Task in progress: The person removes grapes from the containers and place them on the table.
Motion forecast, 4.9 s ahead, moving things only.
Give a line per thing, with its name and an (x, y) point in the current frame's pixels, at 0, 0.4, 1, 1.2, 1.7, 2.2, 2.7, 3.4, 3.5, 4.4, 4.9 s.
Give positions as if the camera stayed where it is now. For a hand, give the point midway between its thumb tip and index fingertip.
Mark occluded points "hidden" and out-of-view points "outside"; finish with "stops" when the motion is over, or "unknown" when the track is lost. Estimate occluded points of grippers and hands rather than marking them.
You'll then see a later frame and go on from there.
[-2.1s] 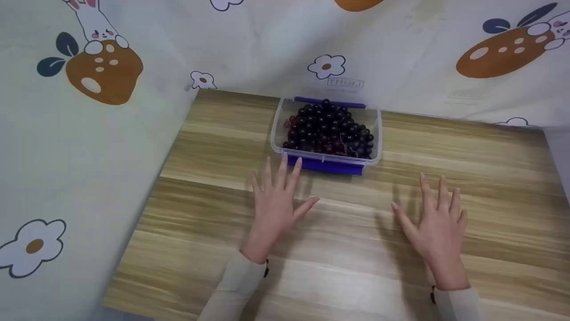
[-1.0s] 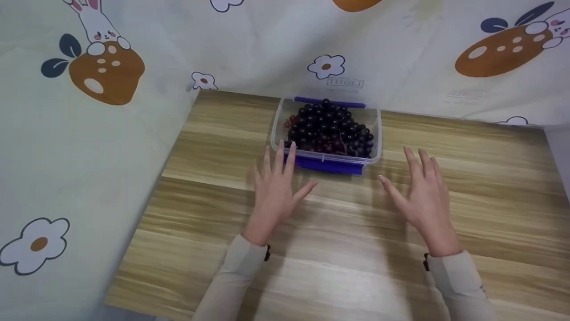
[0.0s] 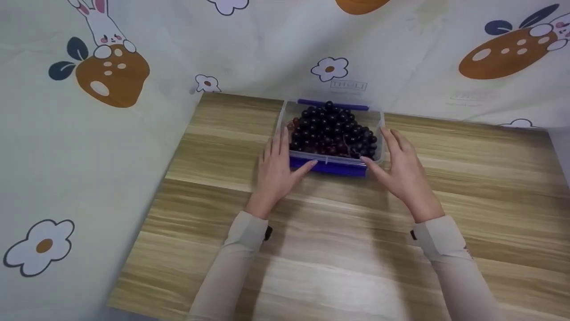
large black grape bunch: (329, 125) (329, 125) (329, 125) (329, 125) (329, 125) (319, 119) stops
right hand: (369, 145) (361, 138) (345, 126) (340, 123) (324, 118) (317, 116) (314, 113) (323, 110) stops

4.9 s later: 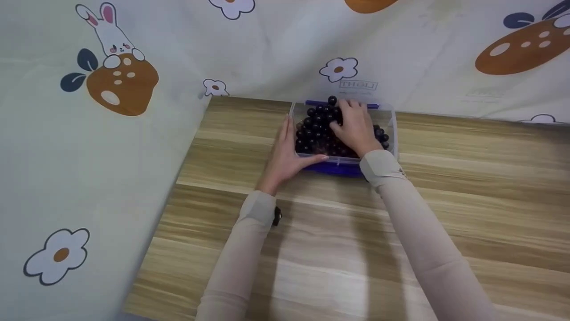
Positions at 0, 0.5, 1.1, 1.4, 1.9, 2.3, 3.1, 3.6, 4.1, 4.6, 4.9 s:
large black grape bunch: (328, 118) (327, 118) (327, 115) (328, 110) (337, 97) (351, 85) (396, 72) (431, 67) (457, 70) (464, 83) (463, 96)
right hand: (331, 116) (333, 117) (334, 114) (336, 109) (347, 96) (363, 83) (407, 75) (442, 69) (469, 72) (478, 85) (477, 99)

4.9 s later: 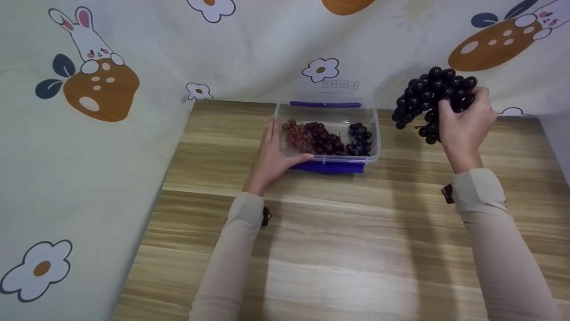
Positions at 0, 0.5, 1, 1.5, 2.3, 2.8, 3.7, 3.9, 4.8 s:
large black grape bunch: (438, 92) (432, 110) (424, 128) (423, 133) (418, 128) (418, 130) (418, 130) (423, 138) (423, 138)
right hand: (451, 95) (446, 114) (437, 131) (437, 136) (431, 137) (430, 136) (421, 133) (411, 129) (358, 121)

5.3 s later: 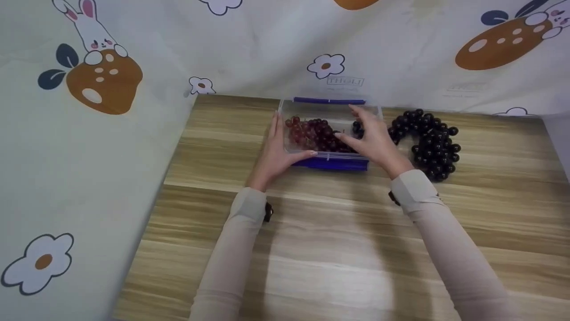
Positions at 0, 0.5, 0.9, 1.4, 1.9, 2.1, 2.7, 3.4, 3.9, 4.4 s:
dark red grape bunch: (328, 137) (328, 137) (328, 137) (326, 133) (326, 133) (327, 133) (330, 130) (333, 125) (337, 121) (338, 117)
right hand: (340, 122) (323, 130) (316, 134) (315, 137) (316, 138) (317, 137) (320, 131) (322, 125) (326, 120) (326, 115)

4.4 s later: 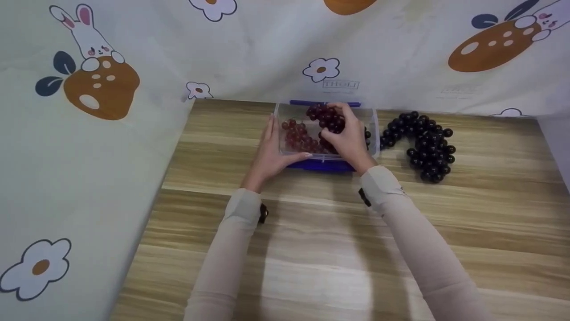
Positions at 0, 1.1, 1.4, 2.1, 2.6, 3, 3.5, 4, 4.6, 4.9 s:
dark red grape bunch: (332, 120) (361, 104) (376, 105) (406, 107) (423, 110) (436, 111) (453, 115) (468, 118) (489, 124) (500, 129)
right hand: (322, 118) (354, 101) (368, 100) (399, 99) (417, 103) (432, 103) (448, 104) (464, 107) (488, 113) (500, 116)

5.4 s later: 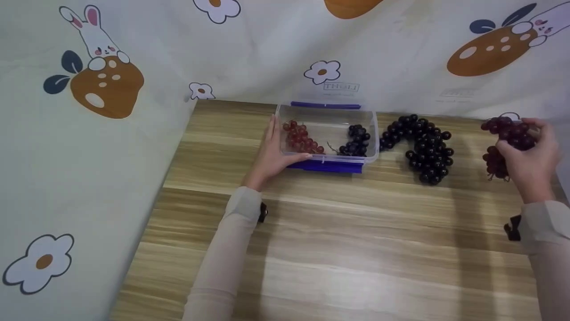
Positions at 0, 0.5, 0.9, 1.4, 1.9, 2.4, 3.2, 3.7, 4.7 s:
dark red grape bunch: (509, 141) (508, 146) (503, 152) (497, 155) (492, 153) (472, 152) (472, 156) (474, 156) (486, 167)
right hand: (510, 130) (510, 137) (504, 144) (499, 148) (492, 151) (467, 155) (467, 152) (471, 144) (433, 126)

